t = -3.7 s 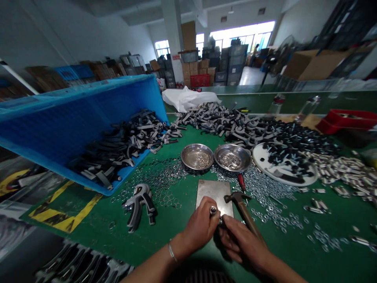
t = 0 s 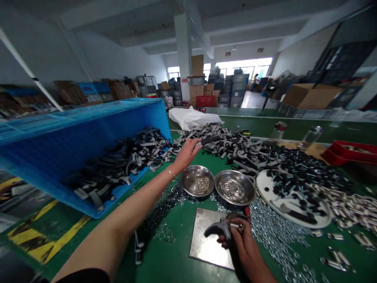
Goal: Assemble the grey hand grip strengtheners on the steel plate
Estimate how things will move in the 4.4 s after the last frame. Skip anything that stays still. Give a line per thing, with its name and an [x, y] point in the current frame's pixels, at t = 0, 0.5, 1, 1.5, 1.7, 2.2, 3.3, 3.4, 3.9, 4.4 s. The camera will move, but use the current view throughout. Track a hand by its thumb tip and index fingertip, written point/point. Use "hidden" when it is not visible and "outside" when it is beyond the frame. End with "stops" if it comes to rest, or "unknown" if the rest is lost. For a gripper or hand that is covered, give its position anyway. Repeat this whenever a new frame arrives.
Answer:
grey grip strengthener handle with spring: hidden outside outside outside outside outside [207, 252] [207, 252] [208, 249] [214, 247]
long grey hooked grip handle: [206, 141] outside [188, 257] [206, 255] [210, 251] [211, 259] [207, 231] [207, 231] [215, 229] [216, 229]
left hand: [201, 148]/[201, 142] outside [191, 243]/[193, 245] [210, 258]/[209, 258] [213, 256]/[213, 259] [210, 266]/[213, 262] [232, 190]/[231, 189] [230, 187]/[231, 187] [211, 231]/[209, 233] [212, 234]/[210, 236]

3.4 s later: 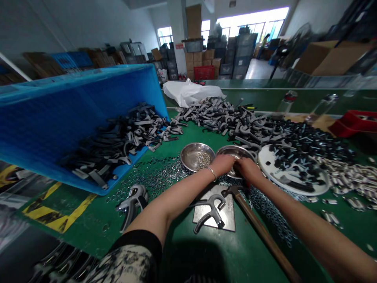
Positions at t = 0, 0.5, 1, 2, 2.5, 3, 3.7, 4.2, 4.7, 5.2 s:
claw hammer with wooden handle: [256, 225] [256, 225] [256, 225] [241, 213] [252, 227] [260, 234] stops
grey grip strengthener handle with spring: [209, 218] [210, 215] [215, 214] [217, 215] [216, 215] [206, 216] stops
long grey hooked grip handle: [209, 201] [216, 199] [217, 199] [218, 199] [217, 200] [222, 216] [221, 219] [221, 221] [221, 216] [221, 216]
red-handled tool: [248, 185] [248, 185] [248, 185] [248, 185] [248, 185] [247, 184] [231, 188] [215, 185] [241, 187] [241, 187]
left hand: [232, 162]/[233, 162] [212, 202]/[211, 203] [214, 204]/[212, 205] [216, 213]/[214, 206] [213, 216]/[209, 188] [210, 216]/[209, 200] [212, 214]/[210, 201] [212, 214]/[208, 200] [204, 177]/[203, 175] [203, 162]/[201, 159]
right hand: [236, 164]/[234, 163] [238, 199]/[234, 197] [226, 199]/[228, 203] [241, 214]/[240, 215] [249, 213]/[247, 225] [245, 188]/[251, 191] [220, 190]/[223, 192] [209, 190]/[211, 191] [235, 180]/[237, 179] [203, 164]/[203, 158]

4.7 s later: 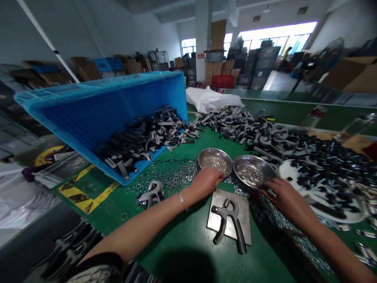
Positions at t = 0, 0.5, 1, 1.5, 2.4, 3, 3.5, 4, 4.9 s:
claw hammer with wooden handle: [295, 240] [295, 240] [295, 240] [295, 240] [295, 240] [295, 240] [295, 240] [272, 242] hidden
left hand: [222, 183]/[221, 181] [219, 168]/[217, 164] [225, 182]/[225, 182] [229, 210]/[226, 210] [222, 224]/[231, 213] [215, 172]/[217, 172] [221, 168]/[219, 167] [218, 164]/[219, 165] [216, 165]/[218, 165]
right hand: [255, 190]/[256, 190] [219, 169]/[220, 164] [217, 166]/[218, 163] [256, 214]/[254, 212] [237, 215]/[235, 216] [239, 224]/[228, 214] [278, 241]/[269, 226] [286, 265]/[281, 261] unknown

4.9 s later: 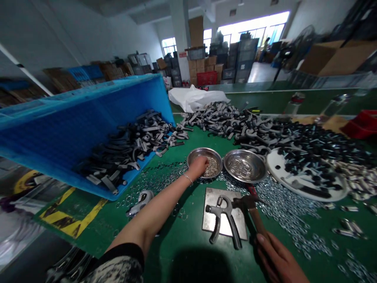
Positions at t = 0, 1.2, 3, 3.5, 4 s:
claw hammer with wooden handle: hidden [278, 228] hidden outside outside
grey grip strengthener handle with spring: [216, 219] [216, 219] [220, 220] [133, 213] [138, 214]
long grey hooked grip handle: [232, 223] [232, 223] [235, 223] [147, 210] [153, 211]
left hand: [206, 165]/[208, 165] [223, 193]/[222, 196] [217, 213]/[211, 210] [132, 207]/[132, 203] [110, 229]/[116, 232]

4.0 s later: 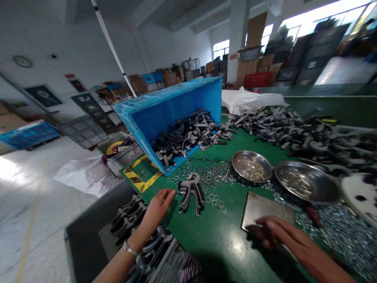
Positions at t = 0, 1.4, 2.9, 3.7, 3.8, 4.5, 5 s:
short grey and black grip handle: hidden hidden [206, 144] [258, 236] [262, 241] [217, 210] [255, 220]
steel coil spring: hidden [343, 265] hidden [285, 235] [285, 238] [215, 200] [250, 207]
left hand: [173, 193]/[173, 198] [298, 242]/[294, 237] [207, 151]/[208, 152] [269, 223]/[264, 218] [280, 244]/[268, 227] [224, 204]/[225, 209] [256, 212]/[257, 211]
right hand: [268, 222]/[259, 225] [351, 261]/[346, 260] unknown

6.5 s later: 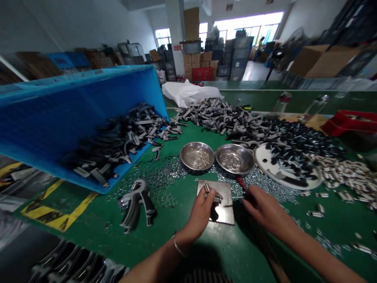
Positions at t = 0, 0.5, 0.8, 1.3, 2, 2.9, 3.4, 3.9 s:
claw hammer with wooden handle: [266, 250] [266, 250] [266, 250] [266, 250] [266, 250] [266, 250] [264, 232] hidden
short grey and black grip handle: [214, 204] [209, 209] [214, 215] [211, 213] [209, 219] [223, 231] [213, 196] [213, 196]
steel coil spring: [207, 189] [203, 195] [208, 198] [207, 202] [206, 213] [220, 225] [222, 192] [222, 192]
black adjustment knob screw: [246, 196] [225, 212] [225, 216] [219, 220] [217, 222] [230, 235] [216, 204] [216, 204]
left hand: [214, 189]/[216, 194] [210, 199]/[213, 203] [215, 205]/[214, 207] [212, 210]/[211, 211] [210, 214]/[211, 215] [224, 218]/[226, 218] [233, 168]/[231, 168] [237, 160]/[238, 160]
right hand: [248, 197]/[251, 196] [225, 221]/[225, 219] [224, 226]/[222, 221] [220, 216]/[219, 248] [215, 221]/[213, 242] [221, 228]/[220, 246] [266, 246]/[260, 248] unknown

